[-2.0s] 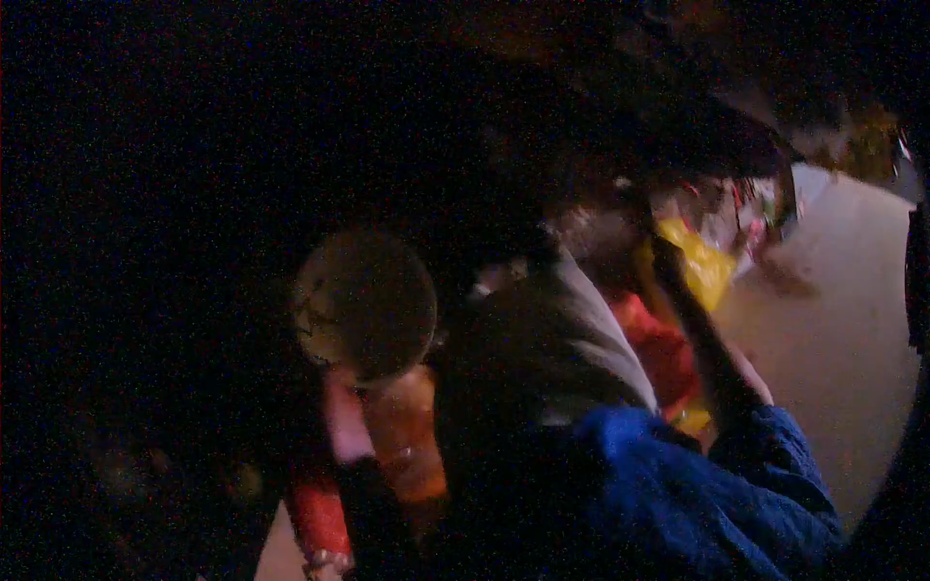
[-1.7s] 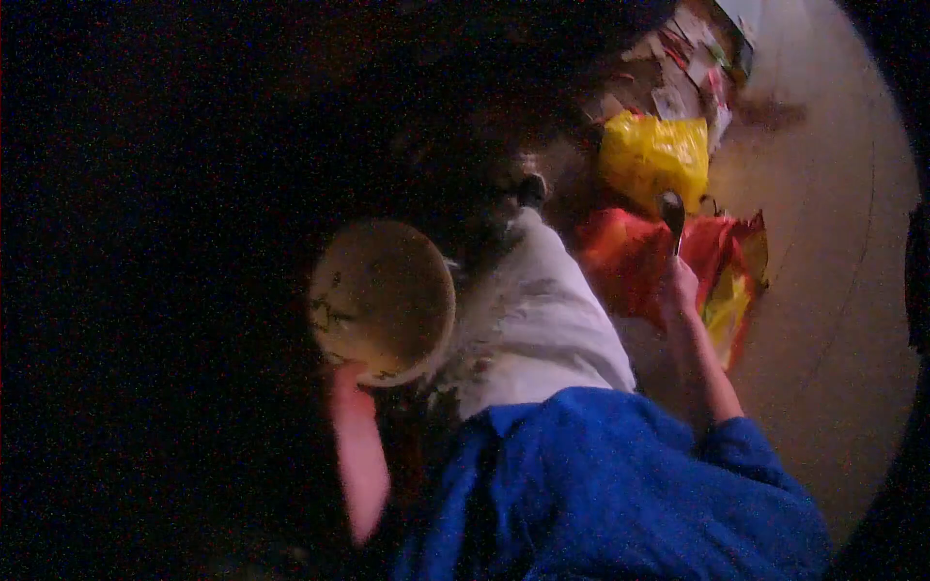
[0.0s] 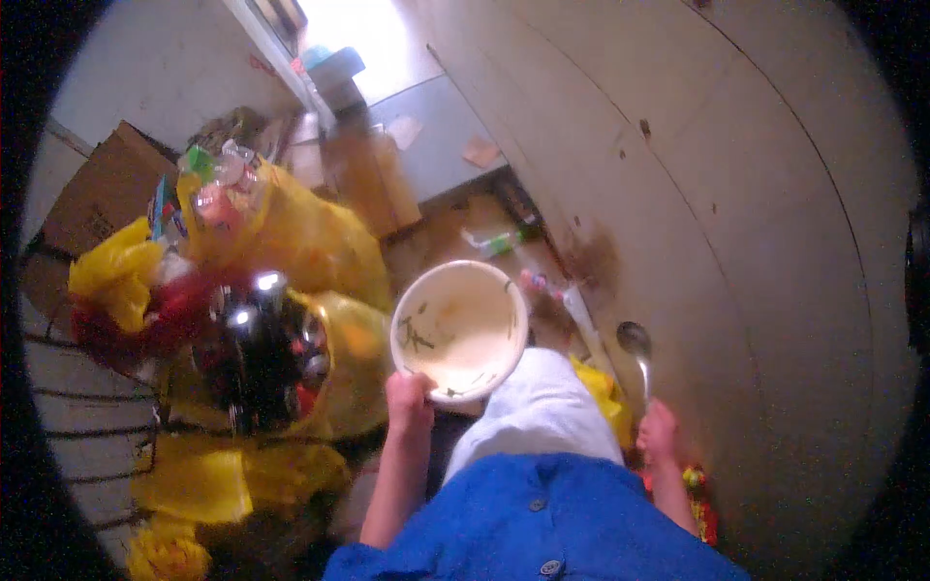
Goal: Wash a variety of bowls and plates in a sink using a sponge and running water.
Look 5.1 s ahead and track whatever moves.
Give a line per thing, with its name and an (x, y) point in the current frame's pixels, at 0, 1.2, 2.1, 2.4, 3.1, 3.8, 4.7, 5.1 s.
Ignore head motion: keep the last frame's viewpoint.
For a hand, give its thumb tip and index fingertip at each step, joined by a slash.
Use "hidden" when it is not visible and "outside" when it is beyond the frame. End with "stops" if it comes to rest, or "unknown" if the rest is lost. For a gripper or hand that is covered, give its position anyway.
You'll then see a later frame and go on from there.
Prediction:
large white bowl: (459, 331) (328, 33) outside outside outside outside outside outside
metal ladle: (639, 359) (443, 6) outside outside outside outside outside outside
left hand: (430, 384)/(430, 376) (311, 47)/(311, 47) outside outside outside outside outside outside
right hand: (658, 402)/(650, 414) outside outside outside outside outside outside outside

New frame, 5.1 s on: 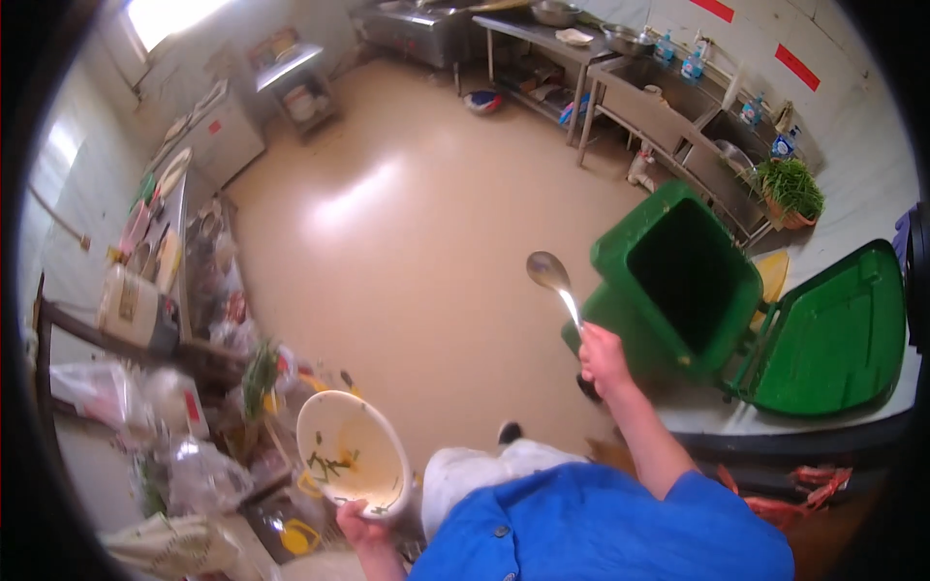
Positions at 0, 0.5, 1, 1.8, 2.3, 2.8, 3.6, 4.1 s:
large white bowl: (352, 455) (412, 120) (529, 30) (632, 4) (667, 26) (701, 45) (702, 61) (701, 64)
metal ladle: (558, 286) (597, 142) (658, 88) (677, 56) (679, 68) (683, 69) stops
white tap handle with red cap: hidden (705, 36) (705, 36) (705, 36) (705, 36) (694, 10) (708, 12) (708, 12)
left hand: (361, 504)/(353, 478) (388, 129)/(391, 130) (517, 22)/(514, 28) outside (661, 16)/(659, 20) (692, 35)/(692, 38) (697, 53)/(697, 55) (694, 55)/(693, 57)
right hand: (588, 332)/(577, 332) (593, 123)/(589, 127) (650, 63)/(648, 67) (674, 36)/(673, 38) (692, 56)/(691, 58) (709, 8)/(714, 8) (715, 98)/(716, 101) (723, 82)/(724, 84)

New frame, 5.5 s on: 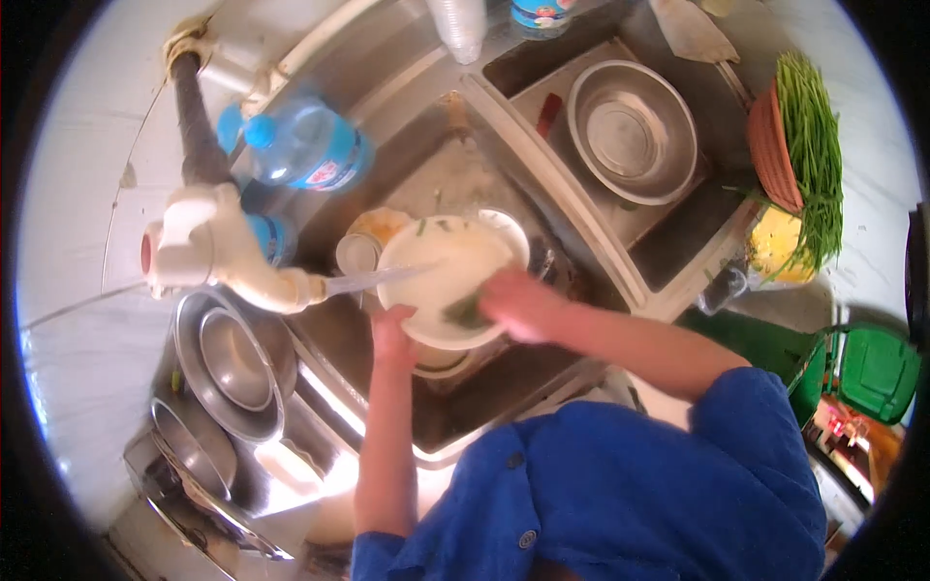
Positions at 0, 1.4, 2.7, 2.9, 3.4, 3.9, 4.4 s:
large white bowl: (448, 282) (467, 275) (475, 280) stops
green scouring sponge cloth: (468, 309) (436, 292) (241, 263) (235, 244) (367, 289) (456, 293) (430, 316)
left hand: (406, 301)/(411, 288) (434, 294)/(430, 291) (230, 268)/(242, 255) (213, 247)/(228, 224) (342, 262)/(358, 246) (424, 306)/(420, 304) (404, 307)/(434, 300)
right hand: (495, 323)/(482, 313) (437, 279)/(440, 271) (198, 184)/(226, 183) (195, 192)/(222, 195) (339, 259)/(346, 239) (469, 278)/(473, 270) (427, 317)/(439, 302)

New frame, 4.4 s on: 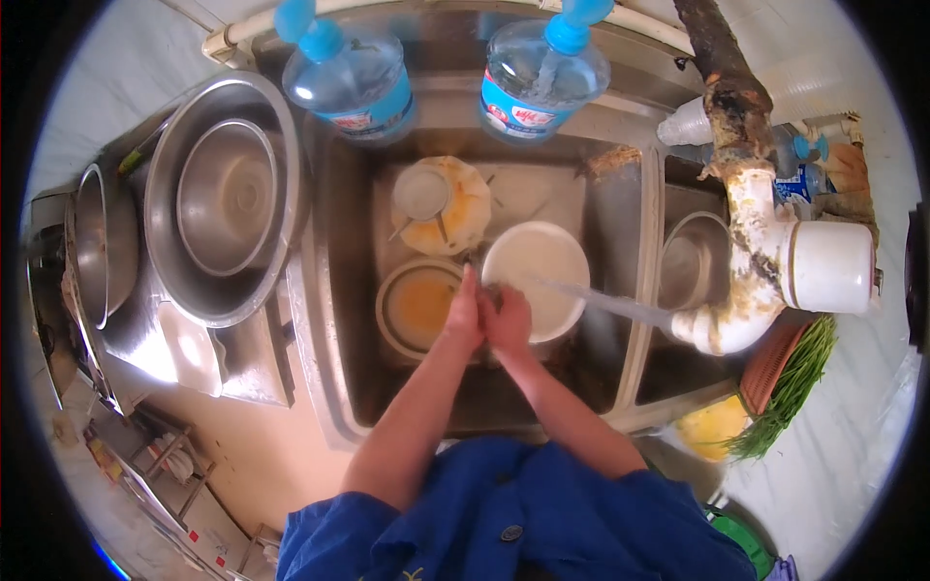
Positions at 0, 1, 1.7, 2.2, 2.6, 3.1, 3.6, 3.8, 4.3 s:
large white bowl: (536, 280) (520, 292) (508, 308) (527, 292) (509, 297) (540, 332) (553, 337) (567, 328) (553, 288)
green scouring sponge cloth: (487, 295) (571, 324) (571, 339) (529, 325) (564, 336) (607, 275) (591, 306) (584, 319) (566, 350)
left hand: (472, 269)/(498, 281) (502, 312)/(501, 304) (478, 309)/(481, 288) (486, 308)/(489, 284) (483, 258)/(492, 257) (526, 343)/(532, 313) (596, 384)/(601, 362) (604, 410)/(605, 373) (604, 304)/(597, 288)
right hand: (488, 295)/(503, 288) (552, 357)/(549, 345) (547, 375)/(547, 362) (519, 355)/(533, 334) (550, 373)/(546, 359) (597, 274)/(604, 262) (572, 271)/(571, 263) (597, 308)/(575, 299) (584, 319)/(563, 307)

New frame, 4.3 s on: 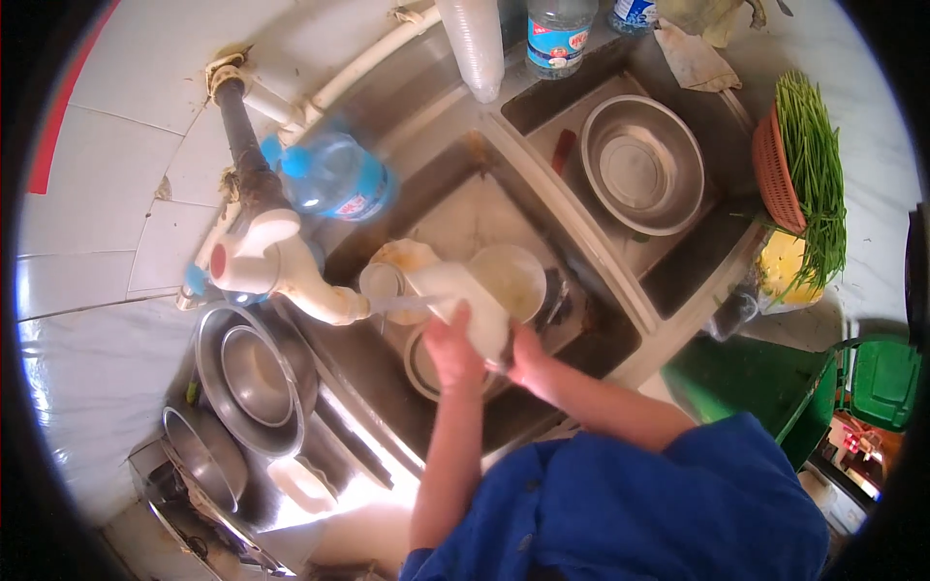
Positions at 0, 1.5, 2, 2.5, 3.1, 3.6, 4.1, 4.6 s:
large white bowl: (465, 309) (516, 301) (437, 368) (410, 389) (389, 500) (304, 559) (279, 506) (279, 506)
green scouring sponge cloth: (509, 346) hidden (439, 408) (450, 422) (505, 311) (482, 327) (455, 345) (425, 365)
small white bowl: (509, 282) (509, 282) (509, 282) (509, 282) (507, 297) (506, 349) (459, 353) (443, 339)
left hand: (462, 309)/(460, 299) (459, 294)/(457, 287) (436, 387)/(435, 374) (402, 405)/(388, 390) (380, 543)/(371, 521) (319, 574)/(319, 568) (301, 527)/(312, 522) (412, 365)/(423, 358)
right hand: (502, 314)/(483, 317) (562, 301)/(558, 280) (448, 426)/(440, 393) (471, 409)/(460, 403) (503, 348)/(492, 330) (491, 394)/(482, 378) (437, 400)/(436, 387) (429, 391)/(424, 384)

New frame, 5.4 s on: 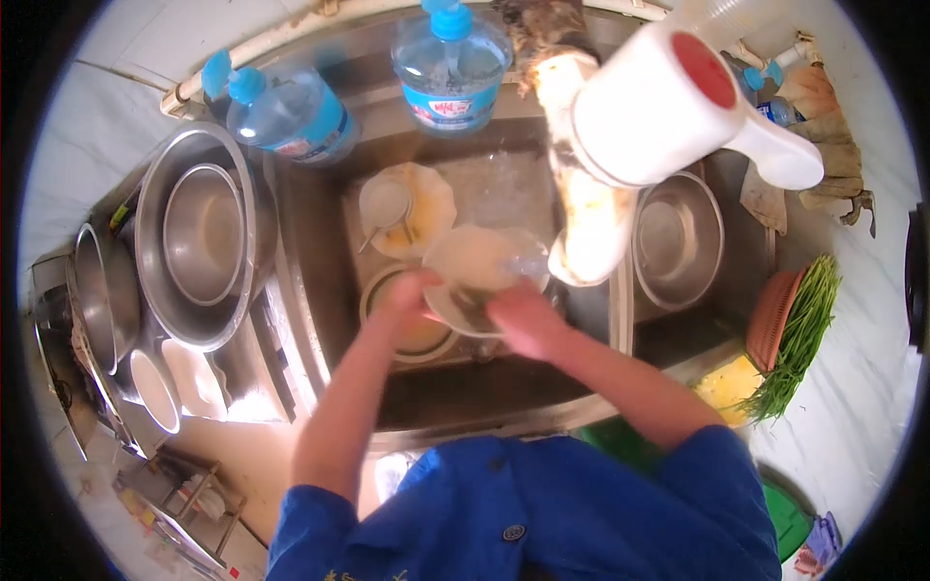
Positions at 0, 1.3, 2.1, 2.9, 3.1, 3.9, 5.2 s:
green scouring sponge cloth: (474, 305) hidden hidden hidden hidden (451, 316) (483, 313)
small white bowl: (481, 279) (488, 300) (447, 292) (252, 426) (178, 476) (128, 282) (128, 282)
small white bowl: (505, 274) (505, 274) (505, 274) (505, 274) (507, 276) (462, 301) (468, 288)
left hand: (437, 280)/(443, 279) (472, 324)/(487, 305) (469, 345)/(468, 330) (280, 453)/(250, 417) (208, 499)/(197, 480) (180, 379)/(186, 372) (434, 269)/(444, 275)
right hand: (491, 324)/(489, 314) (506, 285)/(485, 279) (489, 302)/(489, 293) (469, 312)/(491, 274) (478, 320)/(483, 299) (461, 339)/(462, 332) (498, 340)/(496, 328)

